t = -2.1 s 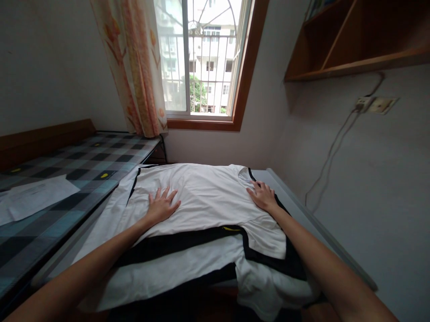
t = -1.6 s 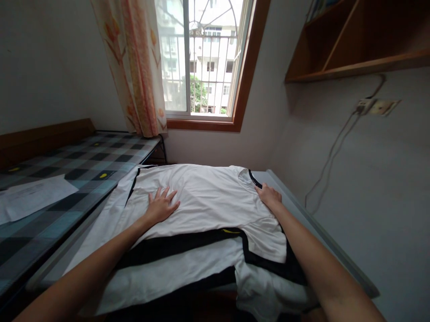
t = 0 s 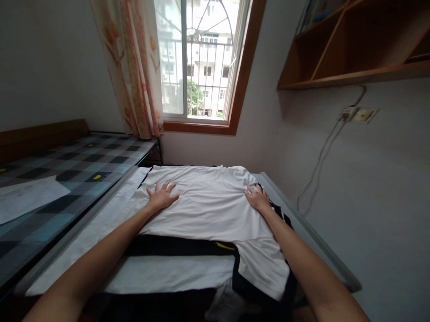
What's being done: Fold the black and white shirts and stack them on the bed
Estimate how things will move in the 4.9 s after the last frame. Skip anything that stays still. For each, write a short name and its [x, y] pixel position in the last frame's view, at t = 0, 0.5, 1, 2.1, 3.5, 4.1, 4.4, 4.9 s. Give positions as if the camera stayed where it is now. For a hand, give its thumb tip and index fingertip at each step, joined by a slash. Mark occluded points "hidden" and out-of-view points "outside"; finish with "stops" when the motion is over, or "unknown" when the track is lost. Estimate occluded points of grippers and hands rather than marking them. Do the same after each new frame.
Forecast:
left hand: [179, 194]/[176, 184] [178, 191]/[175, 182] [185, 197]/[185, 189] [184, 197]/[185, 189] unknown

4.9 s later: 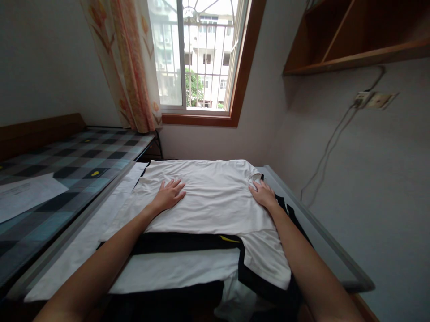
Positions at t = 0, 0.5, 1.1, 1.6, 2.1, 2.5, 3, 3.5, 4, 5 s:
black T-shirt with yellow mark: [208, 241] [208, 241] [208, 241] [208, 241] [208, 241] [208, 241] [208, 241] [206, 240] [205, 238] [203, 219]
larger white T-shirt: [177, 269] [177, 269] [177, 269] [177, 269] [177, 269] [177, 269] [177, 269] [175, 266] [175, 263] [174, 239]

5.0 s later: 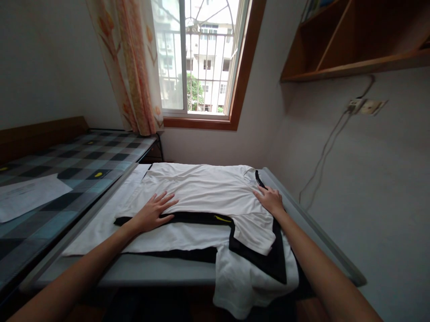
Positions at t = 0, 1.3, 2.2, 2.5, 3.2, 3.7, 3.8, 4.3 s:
black T-shirt with yellow mark: [204, 218] [214, 220] stops
larger white T-shirt: [176, 238] [194, 239] stops
left hand: [173, 216]/[179, 202] [238, 232]/[245, 213] [233, 201]/[235, 196] [227, 203]/[238, 191] [227, 202]/[229, 201] stops
right hand: [254, 192]/[258, 187] [256, 202]/[256, 202] [248, 198]/[249, 200] [251, 189]/[249, 189] [244, 190]/[247, 192] stops

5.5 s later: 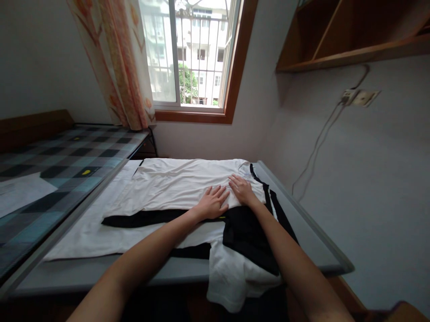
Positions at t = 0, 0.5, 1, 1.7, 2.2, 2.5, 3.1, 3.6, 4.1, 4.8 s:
white T-shirt: [196, 184] [197, 184] [195, 185] [195, 186] [194, 191] [194, 196] stops
black T-shirt with yellow mark: [206, 220] [206, 220] [206, 220] [195, 218] [193, 234] [192, 246] stops
larger white T-shirt: [188, 236] [188, 236] [188, 236] [171, 240] [166, 254] [163, 270] [165, 273] [165, 277] stops
left hand: [228, 206]/[230, 192] [206, 192]/[206, 184] unknown
right hand: [230, 183]/[228, 178] [226, 188]/[224, 181] [245, 177]/[243, 174] [249, 183]/[252, 181] [252, 191]/[255, 188] [255, 197]/[258, 194] [226, 182]/[227, 175] [225, 184]/[228, 176] [225, 184]/[228, 176] [234, 158]/[234, 155]

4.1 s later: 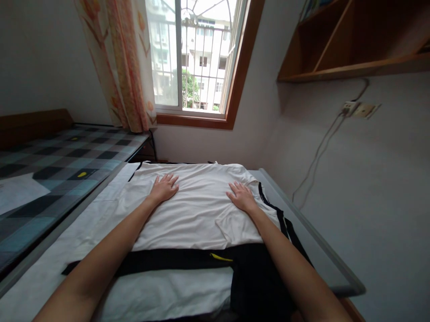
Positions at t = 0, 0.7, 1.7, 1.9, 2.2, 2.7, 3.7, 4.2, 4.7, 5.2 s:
white T-shirt: [198, 206] [195, 207] [191, 210] stops
left hand: [178, 186]/[179, 177] [178, 186]/[178, 177] [178, 185]/[180, 176] [178, 185]/[180, 176] [179, 185]/[180, 176] [178, 185]/[179, 176] [179, 184]/[179, 176] [178, 185]/[179, 177] [178, 184]/[179, 177] [200, 179]/[202, 176]
right hand: [227, 193]/[229, 184] [237, 165]/[236, 162] [232, 163]/[232, 162] [234, 162]/[232, 160] [231, 162]/[232, 163] [232, 165]/[233, 164] unknown

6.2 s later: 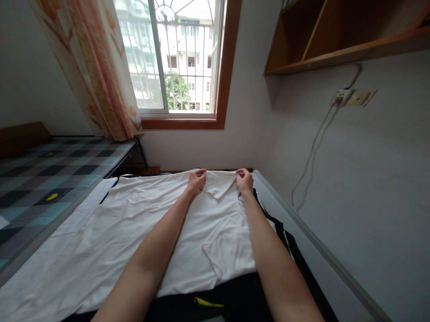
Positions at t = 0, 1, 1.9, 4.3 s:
white T-shirt: [175, 228] [179, 229] [181, 229] [170, 236]
left hand: [205, 177]/[206, 171] [205, 181]/[204, 171] [212, 185]/[210, 175] [9, 320]/[24, 309]
right hand: [238, 176]/[235, 172] [229, 181]/[234, 172] [215, 184]/[219, 176] [270, 255]/[267, 254]

